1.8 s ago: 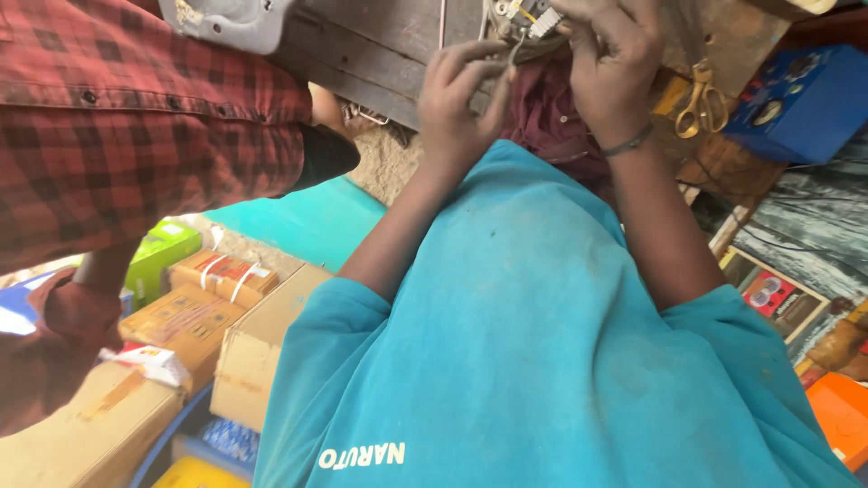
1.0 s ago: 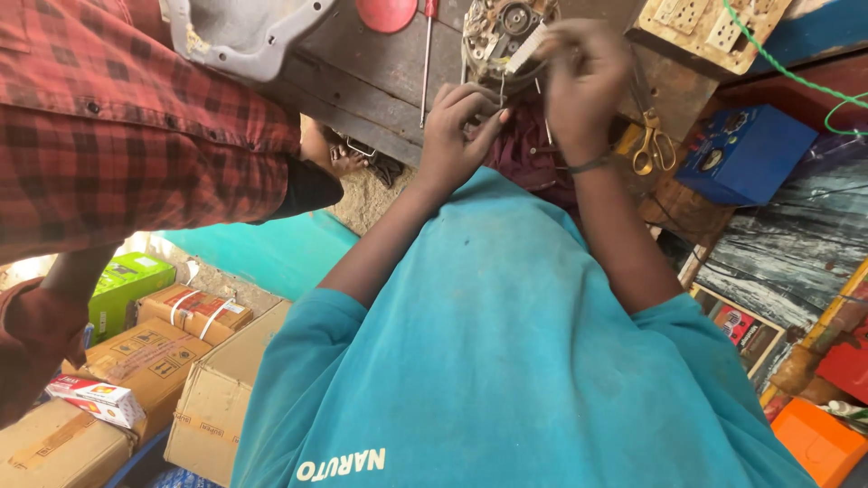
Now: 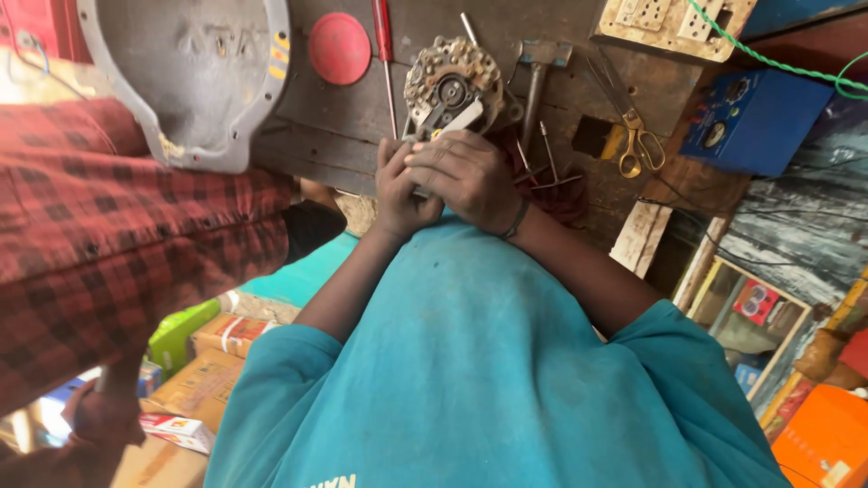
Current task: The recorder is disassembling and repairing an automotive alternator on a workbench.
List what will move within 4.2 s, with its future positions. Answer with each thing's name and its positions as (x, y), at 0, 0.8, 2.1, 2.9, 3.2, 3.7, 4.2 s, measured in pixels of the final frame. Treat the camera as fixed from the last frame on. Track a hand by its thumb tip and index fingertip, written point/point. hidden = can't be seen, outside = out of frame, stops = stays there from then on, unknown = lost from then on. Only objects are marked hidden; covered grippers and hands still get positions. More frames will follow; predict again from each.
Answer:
alternator with white finned regulator: (454, 89) (452, 85) (443, 82) (450, 85) (453, 89) (446, 105) (443, 107)
left hand: (442, 181)/(435, 167) (422, 105)/(388, 62) (410, 92)/(395, 82) (419, 136)/(394, 98) (430, 127)/(398, 90) (395, 80)/(402, 94) (387, 89)/(398, 106)
right hand: (424, 179)/(411, 168) (480, 131)/(494, 92) (471, 122)/(491, 81) (523, 134)/(506, 143) (464, 158)/(471, 152) (442, 168)/(450, 164) (448, 158)/(458, 152)

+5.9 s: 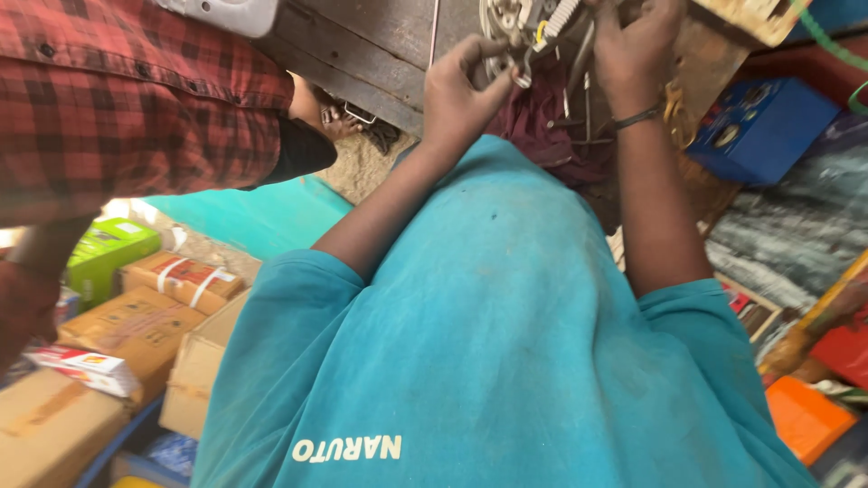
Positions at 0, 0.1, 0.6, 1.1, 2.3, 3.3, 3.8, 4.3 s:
alternator with white finned regulator: (532, 22) (543, 12) (529, 6) (538, 2) (546, 16) (534, 21) (543, 18) (539, 28)
left hand: (511, 68)/(502, 45) (520, 75)/(507, 50) (537, 91)/(509, 65) (540, 94)/(515, 62) (486, 69)/(474, 58) (516, 49)/(522, 33) (520, 60)/outside (523, 56)/outside
right hand: outside (592, 2)/outside (583, 52)/(586, 55) (587, 40)/(591, 37) (553, 77)/(582, 43) (565, 63)/(564, 64) (580, 44)/(573, 46) (563, 62)/(564, 68)

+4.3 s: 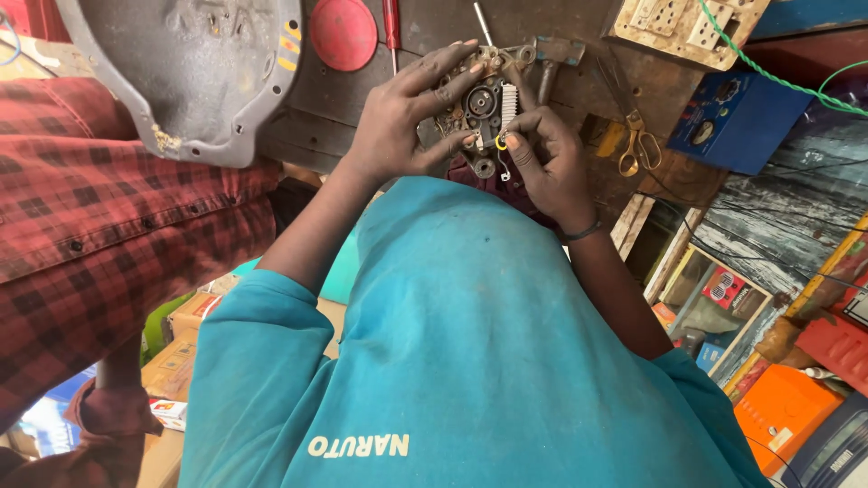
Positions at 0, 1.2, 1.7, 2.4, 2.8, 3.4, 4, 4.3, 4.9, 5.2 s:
left hand: (469, 138)/(483, 67) (469, 152)/(468, 125) (471, 151)/(469, 132) (465, 150)/(461, 131) (365, 74)/(365, 57) (229, 23)/(217, 16) (226, 6)/(220, 9) (240, 29)/(240, 31) (447, 148)/(445, 135) (460, 141)/(459, 126)
right hand: (507, 136)/(511, 136) (513, 136)/(515, 133) (505, 141)/(507, 139) (504, 141)/(505, 134) (507, 139)/(509, 135) (510, 149)/(510, 144) (510, 146)/(509, 138) (502, 144)/(505, 137) (497, 124)/(502, 121) (492, 124)/(499, 124)

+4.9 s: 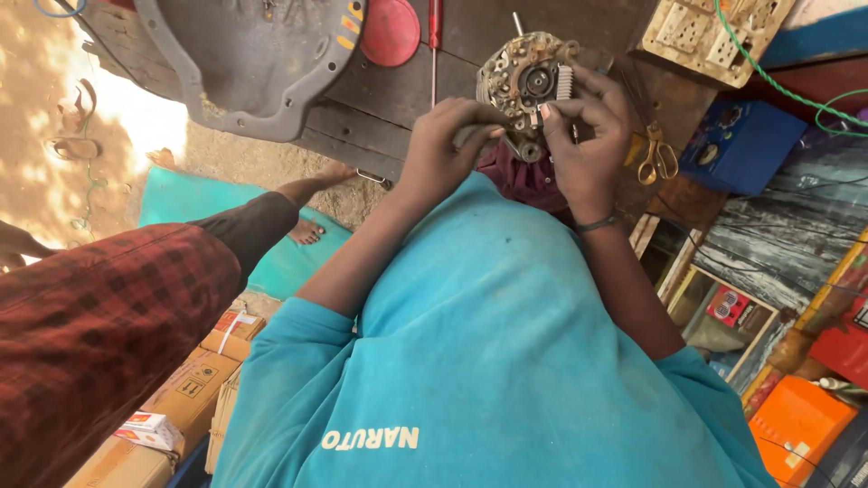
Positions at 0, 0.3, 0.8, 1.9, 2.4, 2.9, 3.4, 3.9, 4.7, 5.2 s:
left hand: (500, 131)/(499, 118) (513, 124)/(514, 109) (512, 128)/(510, 112) (511, 131)/(507, 113) (516, 131)/(515, 115) (518, 126)/(519, 114) (520, 125)/(521, 114) (520, 122)/(518, 112) stops
right hand: (547, 110)/(551, 107) (542, 111)/(549, 111) (535, 118)/(541, 110) (530, 132)/(535, 124) (534, 129)/(542, 127) (533, 129)/(538, 126) (531, 129)/(539, 126) (532, 130)/(537, 124) stops

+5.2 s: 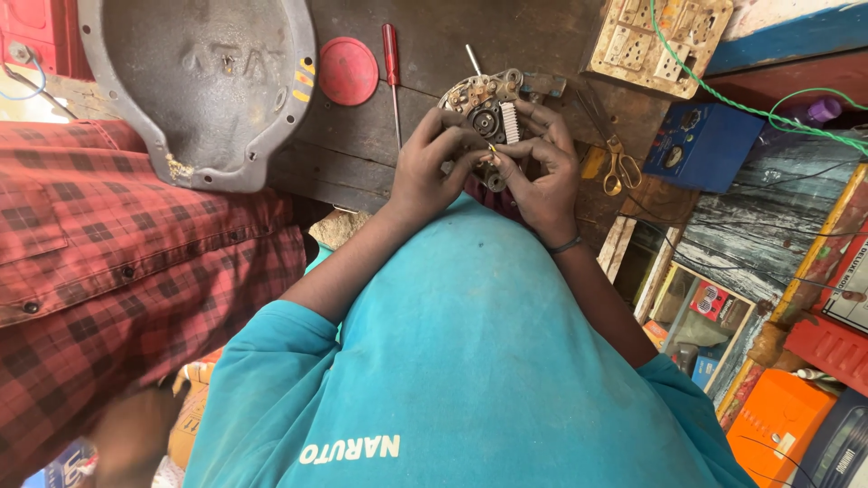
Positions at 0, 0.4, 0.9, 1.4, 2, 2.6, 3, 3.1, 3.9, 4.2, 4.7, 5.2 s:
right hand: (491, 158)/(496, 148) (495, 161)/(498, 146) (495, 161)/(498, 144) (492, 161)/(496, 144) (495, 158)/(497, 141) (494, 158)/(496, 142) (495, 157)/(498, 141) (495, 155)/(498, 140) (499, 153)/(500, 138) (514, 153)/(512, 132) (621, 155)/(602, 146) (556, 167)/(554, 165)

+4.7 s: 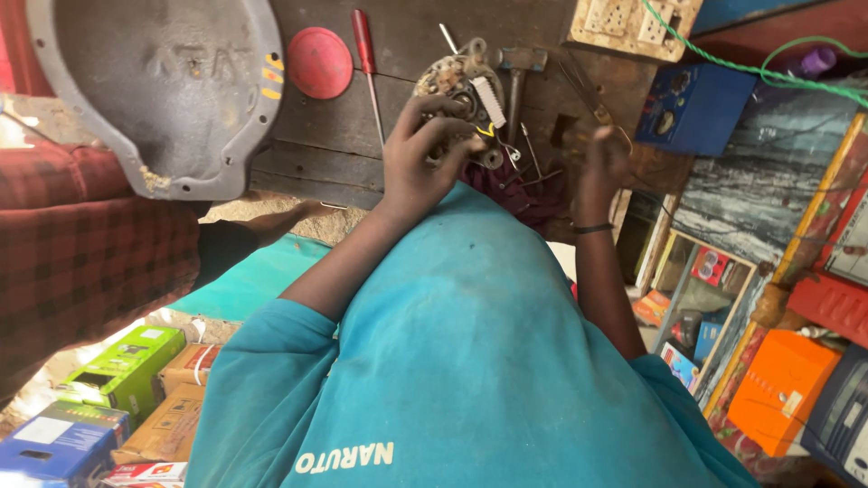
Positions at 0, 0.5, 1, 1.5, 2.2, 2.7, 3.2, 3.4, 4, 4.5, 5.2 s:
alternator with white finned regulator: (458, 100) (454, 102) (456, 90) (465, 88) (466, 92) (476, 82) (475, 88) (474, 92) (479, 82) (477, 84) (472, 91)
small metal T-handle socket wrench: (532, 153) (532, 153) (532, 153) (532, 153) (541, 165) (555, 146) (572, 158) (552, 126) (553, 89) stops
long thin screwdriver with red handle: hidden hidden hidden (515, 161) (515, 161) (515, 161) (515, 161) (515, 161) (513, 151) (511, 146) (532, 171)
left hand: (474, 140)/(468, 124) (470, 141)/(474, 127) (465, 131)/(472, 118) (473, 120)/(478, 110) (475, 121)/(482, 112) (472, 125)/(479, 110) (480, 127)/(484, 120) (481, 130)/(482, 124) (483, 122)/(479, 108) stops
right hand: (611, 132)/(591, 123) (546, 149)/(544, 147) (539, 178)/(541, 170) (518, 195)/(530, 184) (518, 197)/(524, 193) (540, 147)/(558, 130) (596, 150)/(603, 135) (581, 120)/(590, 101) (527, 180)/(531, 178) (528, 182)/(534, 171) (548, 208)/(549, 214)

